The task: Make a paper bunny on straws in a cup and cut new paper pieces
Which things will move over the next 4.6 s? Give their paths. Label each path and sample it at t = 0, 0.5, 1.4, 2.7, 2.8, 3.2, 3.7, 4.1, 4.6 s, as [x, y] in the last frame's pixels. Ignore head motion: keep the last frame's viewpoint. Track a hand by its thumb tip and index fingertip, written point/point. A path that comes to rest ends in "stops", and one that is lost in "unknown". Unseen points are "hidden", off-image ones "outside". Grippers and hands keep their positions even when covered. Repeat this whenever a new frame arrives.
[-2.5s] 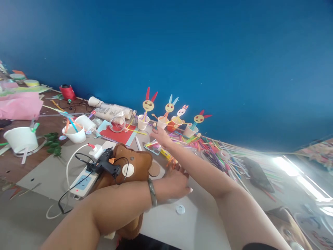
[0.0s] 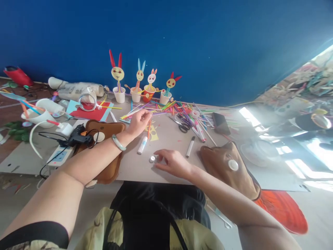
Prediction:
white glue stick with blue label: [142, 145] [150, 142] [165, 136] [168, 131] [168, 132] stops
left hand: [151, 113]/[151, 116] [149, 138]/[150, 130] [167, 140]/[163, 140] [169, 131]/[169, 131] [168, 132]/[170, 131] [173, 134]/[165, 134] [171, 134]/[171, 133] [173, 139]/[172, 135] [171, 138]/[171, 136]
right hand: [155, 162]/[154, 155] [164, 143]/[162, 141] [175, 130]/[170, 129] [168, 140]/[163, 144] [168, 141]/[164, 144] [165, 144]/[166, 144] [166, 143]/[167, 143] [165, 142]/[168, 142] [178, 132]/[176, 131]

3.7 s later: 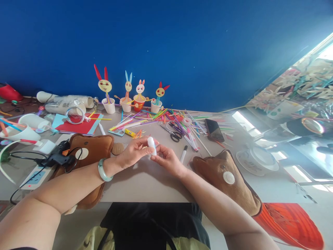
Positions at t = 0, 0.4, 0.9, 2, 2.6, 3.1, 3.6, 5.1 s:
white glue stick with blue label: [152, 146] [153, 147] [154, 147] [156, 150] [156, 150] [156, 150] [153, 146] [160, 151]
left hand: [156, 148]/[157, 145] [158, 153]/[158, 147] [156, 152]/[157, 148] [157, 155]/[158, 152] [156, 155]/[158, 151] [156, 154]/[158, 150] [155, 151]/[155, 148] [161, 164]/[159, 155]
right hand: [150, 157]/[154, 157] [150, 156]/[155, 155] [163, 145]/[163, 142] [166, 145]/[167, 150] [163, 148]/[165, 150] [163, 149]/[165, 152] [172, 139]/[174, 150] [164, 149]/[163, 148]

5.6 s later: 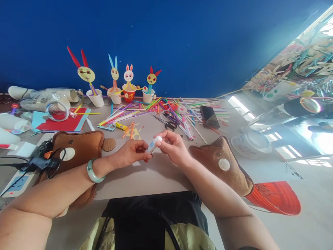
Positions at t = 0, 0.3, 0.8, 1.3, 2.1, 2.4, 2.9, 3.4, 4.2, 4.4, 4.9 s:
white glue stick with blue label: [153, 144] [150, 147] [157, 140] [152, 141] [155, 140] [152, 141] [150, 141] [152, 140] [149, 138] [148, 140] [149, 146]
clear glue stick cap: hidden hidden hidden hidden hidden hidden [161, 132] [159, 133] [154, 134] [151, 132] [152, 136]
left hand: [154, 156]/[149, 154] [154, 158]/[142, 151] [151, 146]/[152, 153] [147, 137]/[148, 150] [151, 146]/[151, 153] [153, 146]/[153, 151] [151, 144]/[151, 150] [152, 145]/[151, 153] [149, 141]/[148, 149] [150, 144]/[148, 148] [152, 149]/[145, 153]
right hand: [156, 142]/[157, 139] [152, 145]/[156, 142] [163, 138]/[161, 136] [160, 140]/[156, 135] [162, 137]/[158, 134] [157, 140]/[155, 132] [164, 129]/[163, 128] [162, 132]/[160, 130] [153, 141]/[154, 128] [143, 154]/[151, 126] [146, 154]/[151, 131]

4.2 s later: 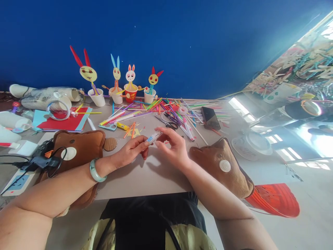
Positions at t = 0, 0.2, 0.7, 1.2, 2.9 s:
white glue stick with blue label: [151, 139] [151, 140] [152, 146] [154, 146] [114, 116]
left hand: [151, 141]/[150, 149] [152, 145]/[150, 149] [154, 150]/[146, 154] [154, 150]/[147, 154] [144, 135]/[143, 136]
right hand: [155, 142]/[156, 129] [145, 155]/[153, 126] [148, 155]/[153, 131] [146, 155]/[151, 134] [107, 125]/[101, 118]

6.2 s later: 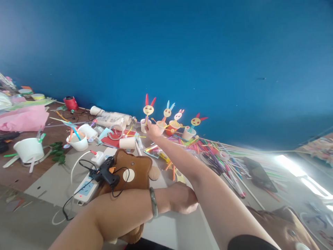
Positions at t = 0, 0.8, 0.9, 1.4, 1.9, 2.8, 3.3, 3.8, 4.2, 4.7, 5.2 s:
blue-eared paper bunny on straws in a white cup: [164, 120] [165, 119] [164, 120] [162, 119] [161, 119] [158, 119] [154, 117] stops
right hand: [146, 127]/[146, 125] [163, 127]/[160, 121] [162, 128]/[159, 120] [163, 128]/[158, 122] [161, 128]/[157, 123] [159, 126]/[156, 127] [156, 125]/[153, 126] [159, 125]/[156, 124] [151, 128]/[148, 127] [142, 125]/[138, 123] [149, 125]/[145, 122]

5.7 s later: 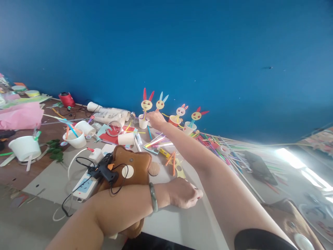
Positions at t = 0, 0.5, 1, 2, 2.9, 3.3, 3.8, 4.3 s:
large red-eared paper bunny on purple straws in a white cup: [145, 115] [145, 114] [145, 114] [145, 114] [145, 114] [143, 104] [140, 99] [144, 103]
right hand: [151, 119]/[147, 118] [159, 121]/[158, 119] [157, 121]/[154, 120] unknown

